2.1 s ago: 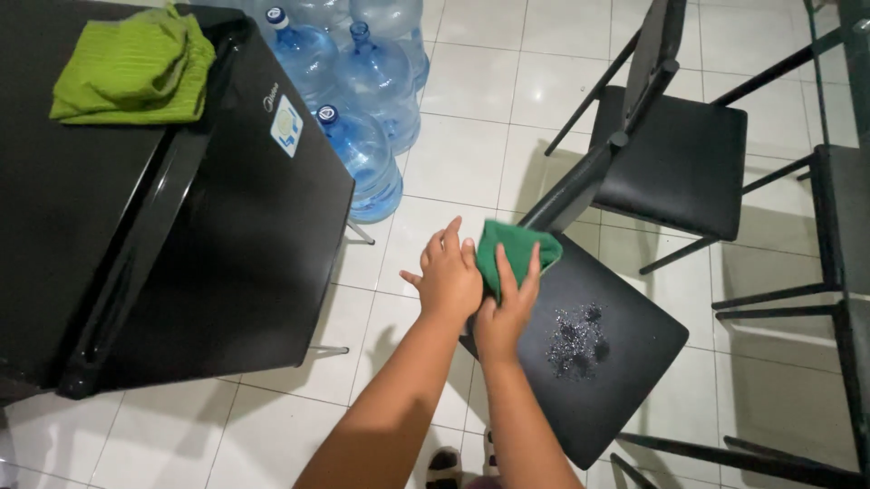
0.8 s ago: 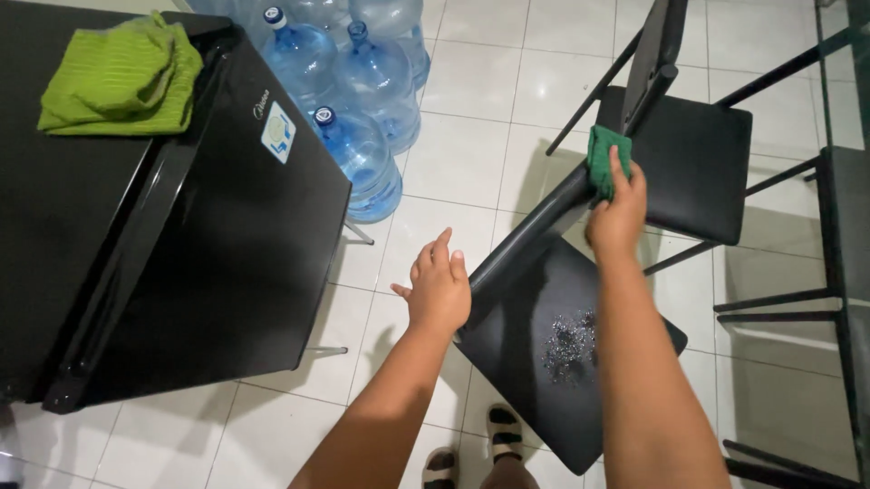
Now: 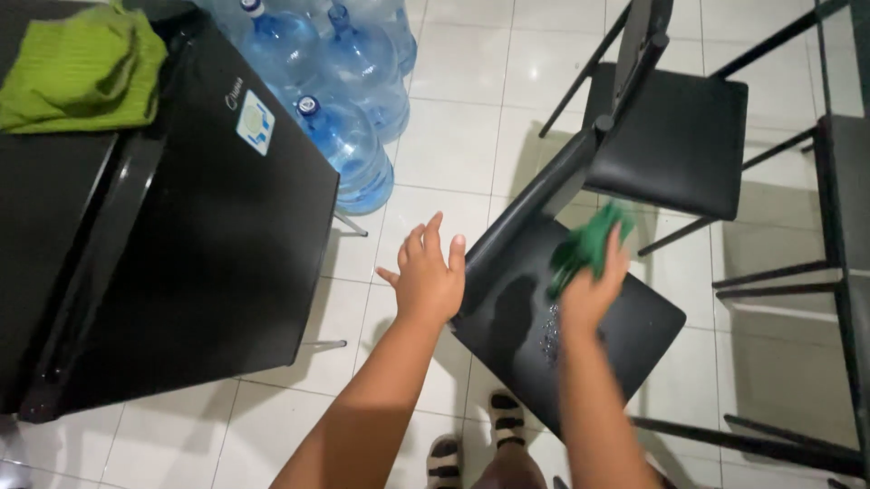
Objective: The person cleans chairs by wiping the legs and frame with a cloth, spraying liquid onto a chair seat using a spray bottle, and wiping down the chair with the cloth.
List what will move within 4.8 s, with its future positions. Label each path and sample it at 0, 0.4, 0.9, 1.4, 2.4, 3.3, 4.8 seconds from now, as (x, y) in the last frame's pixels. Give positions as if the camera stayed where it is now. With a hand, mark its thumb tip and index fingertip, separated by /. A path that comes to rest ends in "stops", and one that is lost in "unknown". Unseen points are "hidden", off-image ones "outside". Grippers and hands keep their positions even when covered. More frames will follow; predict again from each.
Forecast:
dark green cloth: (589, 246) (519, 262) (580, 240) (500, 291) (475, 331) (494, 290) (578, 189)
left hand: (460, 242)/(438, 218) (475, 241)/(447, 214) (490, 256)/(440, 216) (493, 252)/(443, 213) (479, 235)/(428, 208) (465, 235)/(413, 209) (492, 266)/(478, 220)
right hand: (585, 275)/(609, 229) (505, 300)/(522, 258) (577, 261)/(603, 218) (498, 318)/(512, 278) (483, 351)/(483, 315) (492, 323)/(485, 312) (577, 229)/(571, 193)

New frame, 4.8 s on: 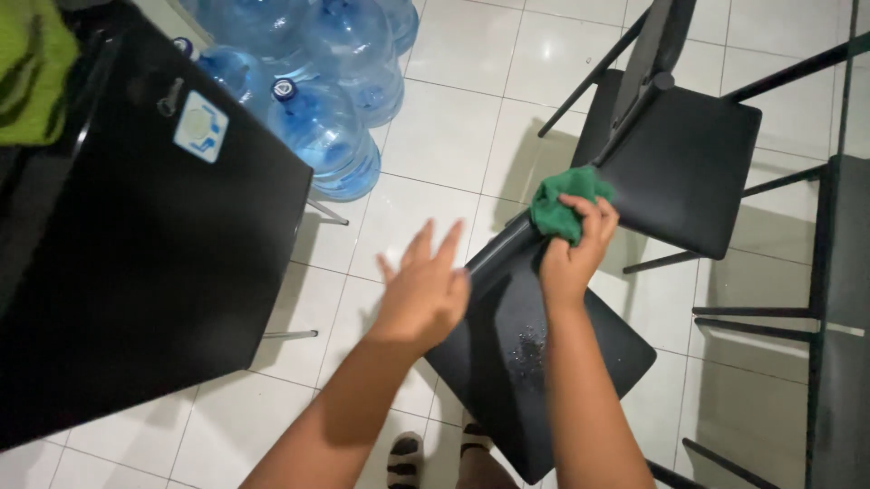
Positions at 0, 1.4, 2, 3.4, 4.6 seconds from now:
dark green cloth: (568, 201) (592, 243) (539, 253) (480, 350) (436, 361)
left hand: (462, 275)/(455, 221) (533, 242)/(524, 207) (535, 245)/(529, 218) (537, 238)/(526, 185) (405, 333)/(384, 294)
right hand: (561, 243)/(560, 205) (593, 250)/(610, 224) (572, 230)/(554, 226) (500, 372)/(505, 336) (449, 378)/(458, 332)

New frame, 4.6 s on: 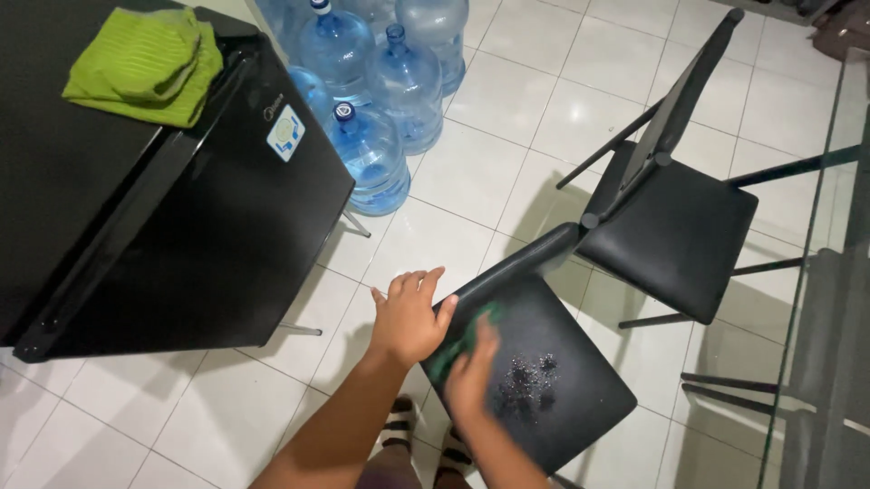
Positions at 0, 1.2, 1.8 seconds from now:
dark green cloth: (462, 341) (539, 260) (543, 232)
right hand: (471, 359)/(485, 317) (525, 307)/(533, 258) (551, 282)/(539, 231)

